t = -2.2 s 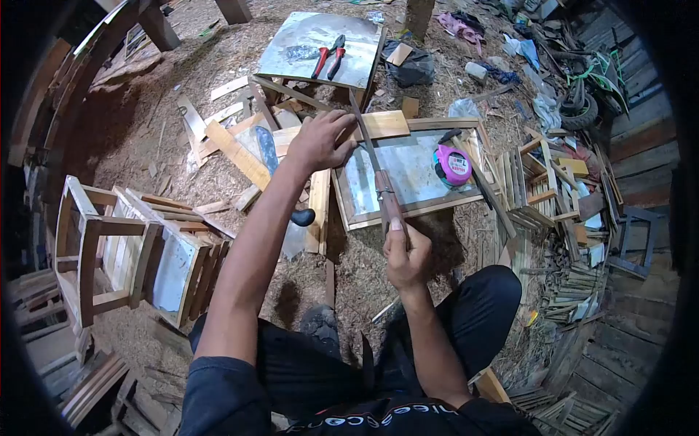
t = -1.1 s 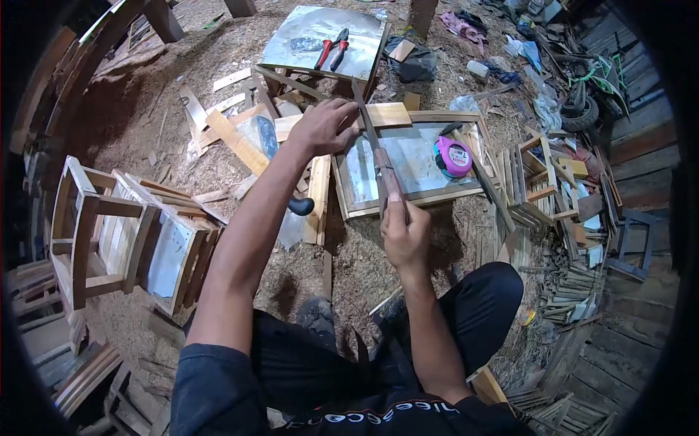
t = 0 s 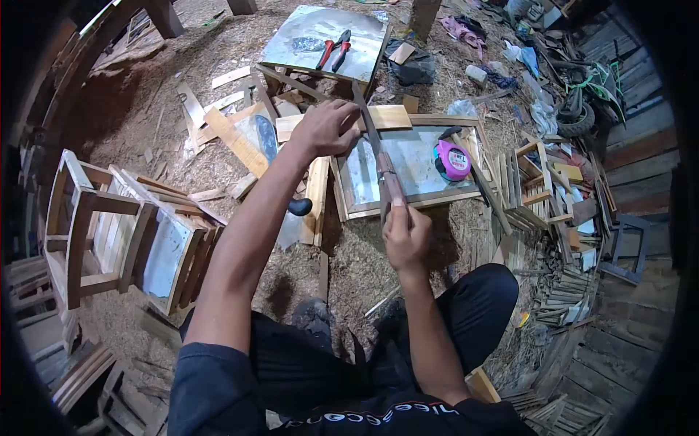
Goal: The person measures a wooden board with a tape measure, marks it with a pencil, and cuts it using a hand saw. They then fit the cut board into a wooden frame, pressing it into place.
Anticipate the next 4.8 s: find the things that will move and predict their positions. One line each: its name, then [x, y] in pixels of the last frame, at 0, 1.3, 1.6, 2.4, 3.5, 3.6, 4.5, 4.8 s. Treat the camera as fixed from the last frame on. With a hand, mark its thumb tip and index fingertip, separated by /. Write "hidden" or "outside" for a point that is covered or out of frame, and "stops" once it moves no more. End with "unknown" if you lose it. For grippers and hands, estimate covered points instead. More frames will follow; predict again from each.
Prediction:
hand saw with wooden handle: [382, 159] [368, 228] [365, 230] [364, 236] [371, 231] [370, 232] [367, 245] [370, 250]
short pale wooden board: [352, 121] [341, 202] [343, 202] [339, 204] [349, 200] stops
left hand: [357, 132]/[355, 105] [347, 219]/[331, 192] [348, 219]/[332, 191] [346, 221]/[330, 192] [335, 228]/[352, 214] stops
right hand: [396, 199]/[387, 225] [381, 291]/[375, 312] [376, 292]/[367, 308] [379, 294]/[374, 315] [383, 291]/[378, 314] [382, 293]/[377, 315] [378, 305]/[370, 318] [380, 311]/[373, 326]

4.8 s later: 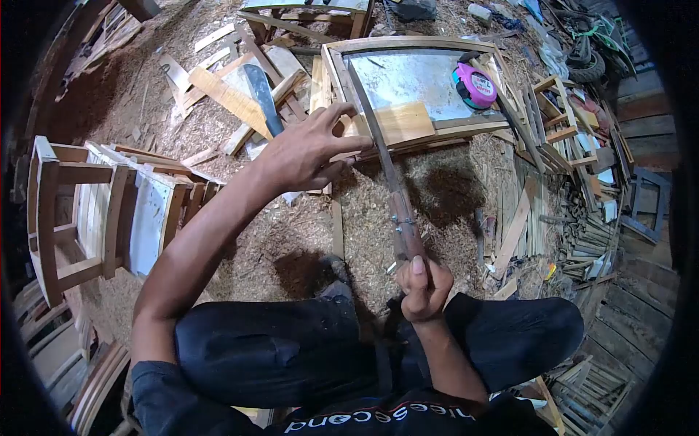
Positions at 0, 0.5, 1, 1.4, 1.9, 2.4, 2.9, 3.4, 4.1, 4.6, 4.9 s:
hand saw with wooden handle: [393, 183] [395, 193] [392, 179] [398, 189] [421, 160] [425, 54] [414, 52] [420, 58] [433, 72] [431, 67] [428, 68]
short pale wooden board: [360, 130] [358, 129] [358, 133] [357, 122] [362, 90] [368, 32] stops
left hand: [349, 160]/[366, 146] [344, 156]/[365, 142] [349, 162]/[367, 149] [345, 150]/[366, 134] [355, 117]/[376, 97] [369, 48]/[382, 35] stops
right hand: [413, 260]/[405, 281] [413, 275]/[407, 288] [415, 256]/[414, 277] [412, 267]/[408, 278] [437, 256]/[419, 271] [452, 97]/[439, 141] [449, 88]/[439, 134] [453, 95]/[443, 142] [469, 110]/[471, 160] [468, 104]/[464, 154] [464, 100]/[464, 148]

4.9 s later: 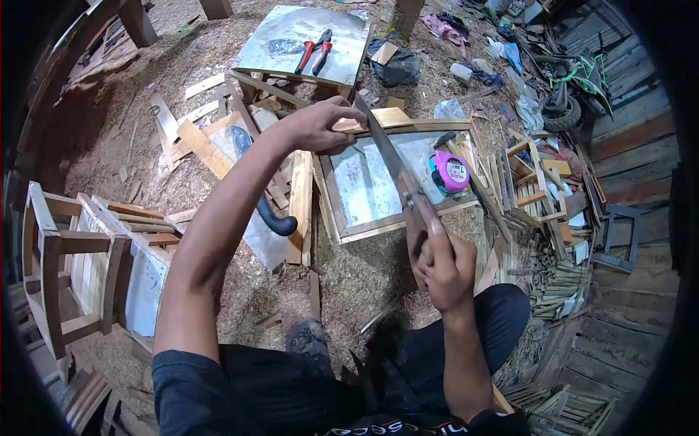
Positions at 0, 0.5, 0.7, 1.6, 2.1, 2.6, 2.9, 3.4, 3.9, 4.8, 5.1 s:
hand saw with wooden handle: [405, 183] [401, 176] [392, 158] [400, 174] [399, 171] [397, 166] [398, 163] [393, 168] stops
left hand: [351, 139]/[363, 122] [353, 141]/[364, 122] [351, 142]/[363, 125] [354, 141]/[364, 123] [349, 143]/[364, 127] [353, 152]/[360, 108] [357, 148]/[353, 111] [369, 153]/[331, 129] [368, 149]/[331, 128] [368, 144]/[335, 128] [363, 141]/[339, 121]
right hand: [433, 216]/[429, 257] [429, 206]/[421, 244] [421, 192]/[413, 232] [425, 209]/[421, 249] [423, 203]/[418, 242] [416, 210]/[407, 245] [416, 209]/[408, 244] [412, 213]/[404, 246] [413, 213]/[403, 248] [412, 214]/[405, 251] [410, 215]/[394, 248]

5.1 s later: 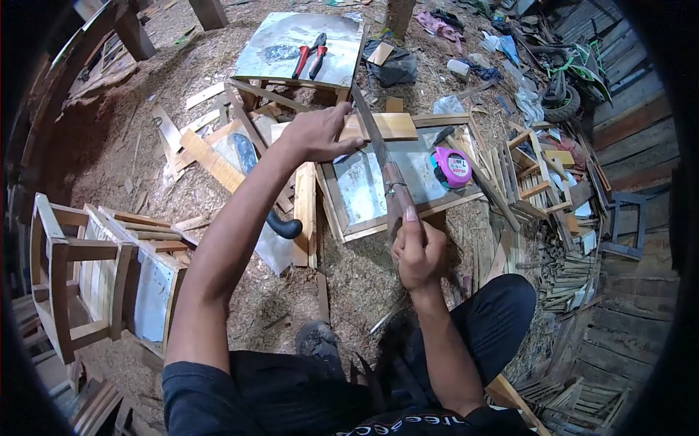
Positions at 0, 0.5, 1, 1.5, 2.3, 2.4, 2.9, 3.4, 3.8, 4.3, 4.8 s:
hand saw with wooden handle: [390, 169] [393, 163] [394, 167] [405, 185] [403, 185] [408, 193] [402, 186] [391, 160] [402, 185] [412, 158] [394, 168]
left hand: [361, 141]/[337, 123] [352, 142]/[371, 128] [353, 140]/[367, 126] [353, 136]/[365, 122] [355, 137]/[369, 123] [354, 135]/[367, 121] [352, 139]/[366, 124] [355, 141]/[369, 127] [355, 140]/[367, 127] [351, 145]/[357, 103] [347, 107]/[336, 121]
right hand: [411, 210]/[397, 244] [416, 204]/[401, 239] [418, 207]/[413, 245] [429, 227]/[425, 265] [428, 225]/[423, 265] [432, 227]/[427, 265] [428, 227]/[424, 263] [419, 199]/[414, 236] [427, 210]/[420, 249] [436, 200]/[428, 236] [413, 213]/[402, 244]

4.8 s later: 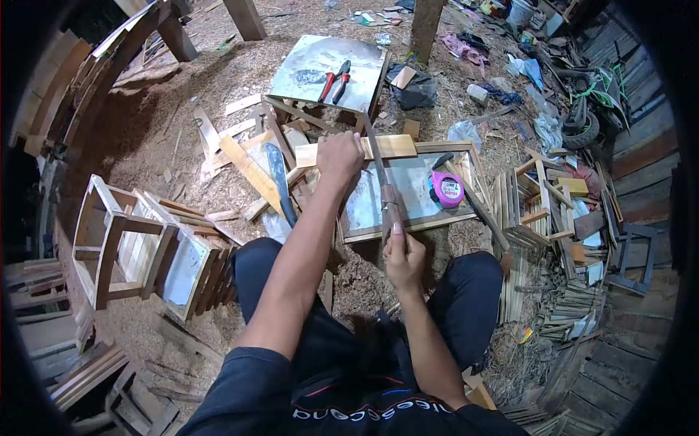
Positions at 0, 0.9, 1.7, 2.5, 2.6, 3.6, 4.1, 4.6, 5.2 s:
hand saw with wooden handle: [386, 189] [391, 182] [385, 175] [390, 177] [391, 177] [385, 180] [384, 172] [384, 172] [384, 183]
left hand: [358, 134]/[350, 144] [357, 133]/[350, 144] [358, 133]/[351, 144] [364, 139]/[354, 133] [367, 147]/[362, 134] [365, 159]/[368, 142] stops
right hand: [396, 226]/[387, 250] [406, 216]/[402, 246] [402, 206]/[396, 237] [404, 208]/[400, 237] [405, 207]/[400, 235] [393, 214]/[385, 236] [394, 204]/[389, 234] [391, 200]/[387, 226] [395, 214]/[389, 243]

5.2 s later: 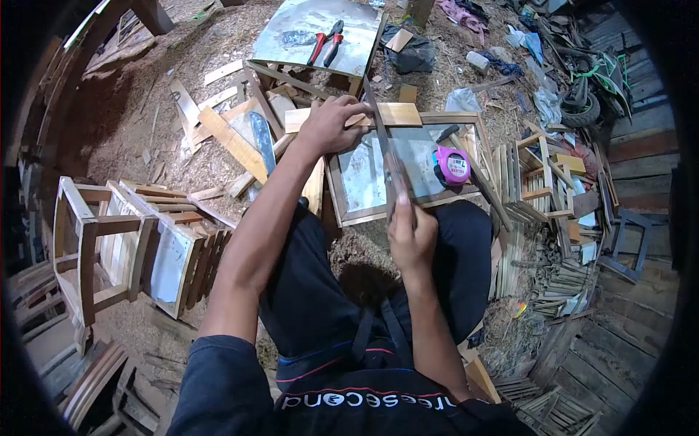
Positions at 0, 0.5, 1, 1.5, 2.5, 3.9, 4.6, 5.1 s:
hand saw with wooden handle: [390, 158] [386, 140] [387, 145] [388, 152] [385, 144] [389, 162] [386, 147] [382, 130]
left hand: [363, 130]/[367, 113] [362, 130]/[364, 103] [367, 128]/[358, 102] [365, 124]/[365, 107] [365, 126]/[367, 107] [364, 125]/[365, 108] [367, 128]/[358, 101] [367, 128]/[356, 105]
right hand: [403, 194]/[394, 227] [400, 169]/[394, 204] [400, 180]/[396, 214] [401, 188]/[394, 220] [399, 177]/[393, 211] [399, 194]/[388, 217] [402, 180]/[389, 207] [393, 161]/[387, 193]

